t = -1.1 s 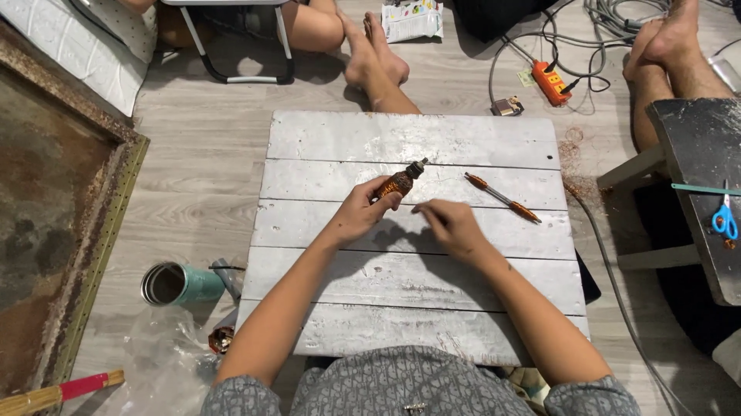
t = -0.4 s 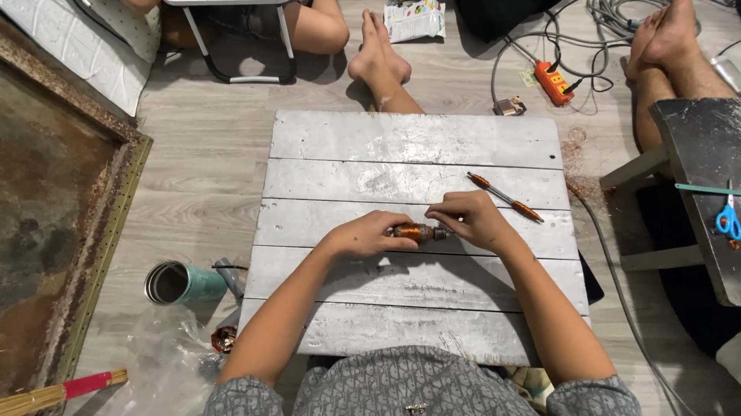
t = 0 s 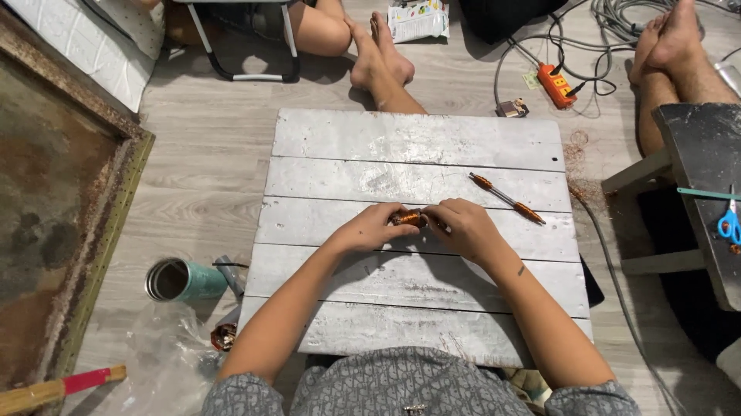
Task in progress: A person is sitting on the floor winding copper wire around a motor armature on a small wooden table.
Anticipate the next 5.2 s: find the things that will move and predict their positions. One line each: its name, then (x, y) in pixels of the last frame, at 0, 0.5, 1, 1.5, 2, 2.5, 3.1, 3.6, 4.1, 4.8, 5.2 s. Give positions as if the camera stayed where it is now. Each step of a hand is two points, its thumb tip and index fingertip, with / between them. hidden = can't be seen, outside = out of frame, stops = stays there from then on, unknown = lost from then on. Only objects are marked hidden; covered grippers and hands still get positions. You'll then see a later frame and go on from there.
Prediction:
copper-wound motor armature: (411, 218) (410, 194) (410, 193) (416, 239) (398, 196) (413, 258) (399, 194) (408, 252) (402, 195) (362, 156) (303, 134)
pen-like rod with copper-wrapped ends: (507, 199) (507, 199) (507, 199) (512, 201) (491, 231) (499, 223) (475, 215) (469, 187) (453, 194) (436, 191) (472, 178)
left hand: (415, 233)/(408, 220) (413, 206)/(408, 212) (411, 202)/(407, 214) (419, 252)/(409, 242) (397, 208)/(393, 200) (404, 268)/(407, 249) (398, 208)/(391, 195) (399, 265)/(397, 242) (409, 212)/(404, 197) (365, 163)/(367, 160) (300, 135)/(305, 140)
right hand: (431, 216)/(427, 210) (417, 215)/(414, 213) (423, 216)/(420, 214) (431, 215)/(430, 213) (412, 226)/(403, 225) (433, 218)/(425, 219) (407, 231)/(402, 228) (426, 207)/(419, 211) (409, 227)/(404, 227) (454, 188)/(449, 184) (489, 184)/(483, 176)

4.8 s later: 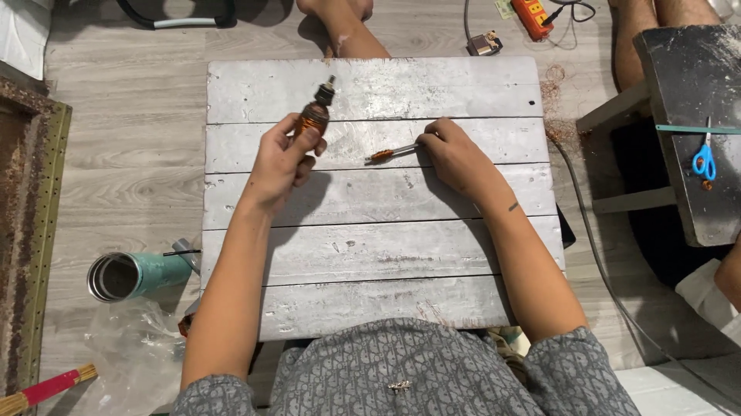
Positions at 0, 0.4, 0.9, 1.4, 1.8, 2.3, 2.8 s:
copper-wound motor armature: (313, 118) (237, 94) (174, 90) (194, 87) (285, 109) (336, 166) (350, 178)
pen-like rod with copper-wrapped ends: (405, 149) (445, 131) (490, 109) (483, 118) stops
left hand: (317, 126)/(320, 122) (233, 96)/(241, 102) (165, 88)/(185, 84) (185, 84)/(199, 91) (288, 120)/(288, 108) (326, 171)/(339, 154) (351, 178)/(339, 167)
right hand: (425, 143)/(419, 139) (463, 134)/(457, 126) (505, 122)/(495, 108) (498, 132)/(490, 119) (362, 153)/(353, 107) (357, 179)/(356, 197) (355, 181)/(365, 186)

